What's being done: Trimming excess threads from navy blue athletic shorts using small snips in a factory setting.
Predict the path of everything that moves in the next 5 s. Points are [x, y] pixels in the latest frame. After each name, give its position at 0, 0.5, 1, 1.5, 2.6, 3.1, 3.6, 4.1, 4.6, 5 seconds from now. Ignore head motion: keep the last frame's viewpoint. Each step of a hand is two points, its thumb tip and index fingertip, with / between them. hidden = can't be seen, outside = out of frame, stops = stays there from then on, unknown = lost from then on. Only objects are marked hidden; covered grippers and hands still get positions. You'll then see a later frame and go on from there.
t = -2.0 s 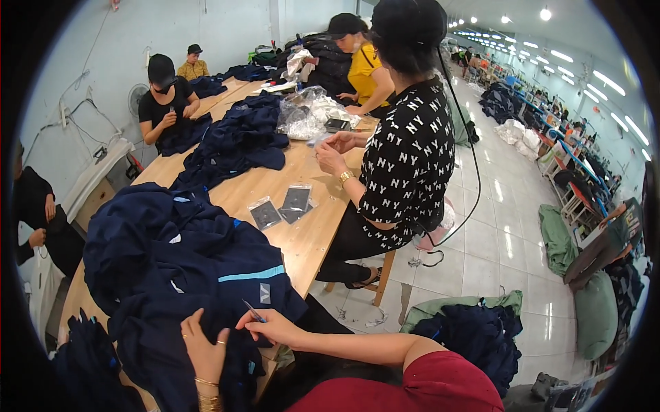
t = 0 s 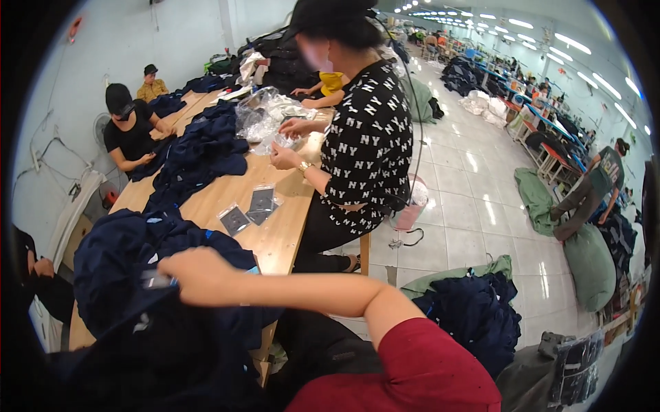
navy blue athletic shorts: [155, 355] [87, 300] [159, 339] [172, 337] [169, 336] [159, 345] [172, 339] [163, 345] stops
small blue-handled thread snips: [160, 279] [102, 117] [241, 294] [244, 308] [238, 303] [228, 248] [219, 267] [216, 299] [210, 344] [208, 344]
right hand: [179, 285]/[168, 277] [101, 152]/[94, 140] [241, 299]/[223, 291] [247, 310]/[220, 304] [229, 305]/[223, 303] [219, 262]/[222, 260] [211, 283]/[213, 282] [217, 313]/[208, 295] [216, 350]/[194, 338] [214, 347]/[193, 339]

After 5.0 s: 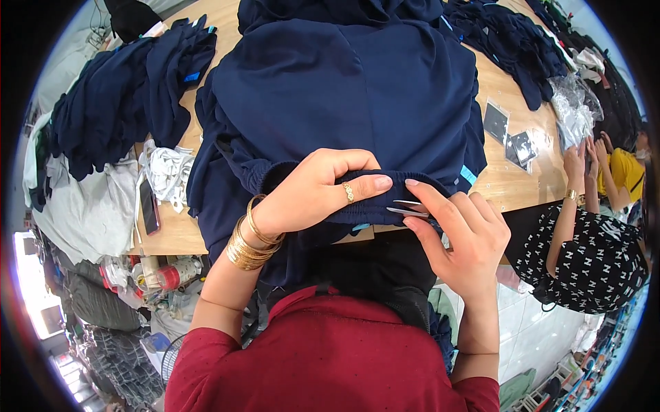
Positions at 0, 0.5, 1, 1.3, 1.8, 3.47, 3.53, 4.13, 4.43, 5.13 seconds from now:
small blue-handled thread snips: [421, 211] [415, 221] [415, 219] [426, 213] [449, 236] [437, 225] [437, 225] [437, 224] [438, 224] [433, 230]
left hand: [388, 182]/[371, 190] [388, 178]/[372, 191] [392, 181]/[373, 192] [389, 182]/[369, 195] [390, 183]/[383, 194] [405, 205]/[378, 196] [407, 205]/[379, 195] unknown
right hand: [414, 216]/[417, 183] [411, 224]/[410, 193] [410, 222]/[409, 189] [409, 222]/[426, 199] [395, 227]/[414, 200] [422, 228]/[440, 214] [422, 227]/[439, 215] [421, 225]/[439, 213] [422, 223]/[439, 211] [407, 235]/[432, 216]

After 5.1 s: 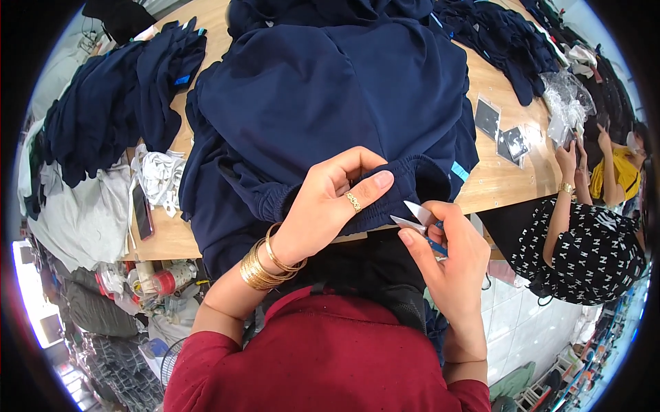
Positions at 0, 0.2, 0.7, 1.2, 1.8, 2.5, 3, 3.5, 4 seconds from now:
small blue-handled thread snips: [426, 227] [426, 224] [420, 225] [420, 227] [420, 226] [435, 240] [445, 210] [449, 224] [424, 222]
left hand: [394, 179]/[391, 175] [387, 183]/[379, 153] [392, 189]/[374, 146] [392, 194]/[372, 145] [379, 188]/[369, 143] [383, 187]/[372, 146] [384, 188]/[374, 153] [382, 189]/[372, 151] [380, 190]/[371, 151]
right hand: [399, 233]/[424, 213] [402, 230]/[428, 213] [404, 229]/[424, 212] [403, 231]/[425, 215] [401, 229]/[424, 215] [390, 228]/[402, 212] [406, 215]/[414, 201] [404, 227]/[422, 205] [393, 235]/[419, 206]

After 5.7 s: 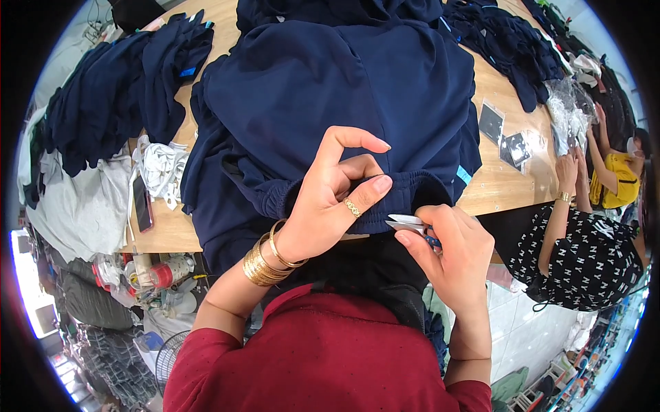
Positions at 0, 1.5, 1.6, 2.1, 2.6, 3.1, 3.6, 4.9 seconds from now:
small blue-handled thread snips: [419, 228] [399, 235] [411, 232] [410, 235] [458, 231] [422, 229] [420, 229] [450, 205]
right hand: [397, 234]/[419, 221] [392, 230]/[401, 212] [395, 231]/[407, 209] [395, 231]/[405, 212] [425, 223]/[440, 208] [401, 234]/[423, 221] [395, 235]/[418, 222] [409, 204]/[416, 202]

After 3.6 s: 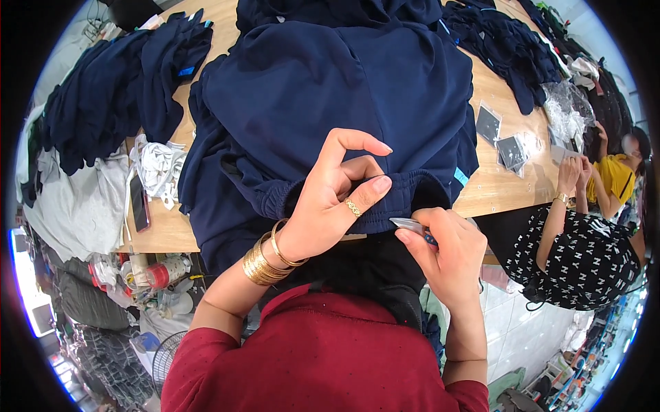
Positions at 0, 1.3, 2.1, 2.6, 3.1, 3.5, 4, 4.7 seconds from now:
small blue-handled thread snips: [419, 229] [448, 205] [434, 198] [451, 216] [439, 205] [441, 220] [447, 216] [424, 224]
left hand: [386, 185]/[380, 147] [388, 194]/[388, 186] [387, 182]/[386, 198] [390, 191]/[391, 202] [395, 204]/[392, 213] [392, 201]/[394, 209] [391, 201]/[388, 213] [384, 195]/[382, 211]
right hand: [394, 234]/[416, 221] [407, 204]/[414, 202] [400, 194]/[415, 185] [408, 212]/[418, 197] [410, 215]/[415, 208] [404, 219]/[414, 204] [414, 210]/[417, 205] [404, 229]/[417, 219]

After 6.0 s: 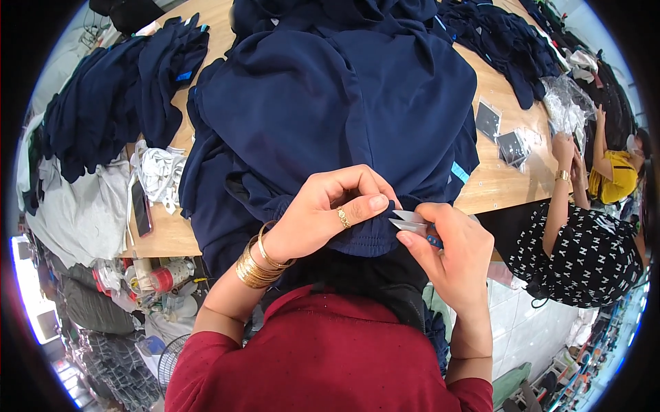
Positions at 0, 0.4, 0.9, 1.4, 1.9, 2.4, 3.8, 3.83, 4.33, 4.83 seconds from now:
small blue-handled thread snips: [421, 227] [415, 226] [434, 210] [419, 221] [430, 227] [424, 226] [446, 206] [455, 208] [486, 211] [464, 228]
left hand: [382, 200]/[375, 213] [384, 199]/[375, 213] [380, 190]/[376, 208] [378, 196]/[379, 203] [356, 174]/[356, 176] [372, 182]/[345, 159] [381, 223]/[381, 167] [376, 220]/[376, 165] [374, 231]/[375, 171] [383, 220]/[381, 151]
right hand: [399, 232]/[420, 215] [397, 233]/[418, 217] [409, 219]/[427, 208] [400, 225]/[418, 210] [401, 232]/[422, 210] [400, 222]/[420, 218] [415, 215]/[415, 197] [420, 217]/[423, 204] [445, 219]/[455, 216] [422, 212]/[428, 199]

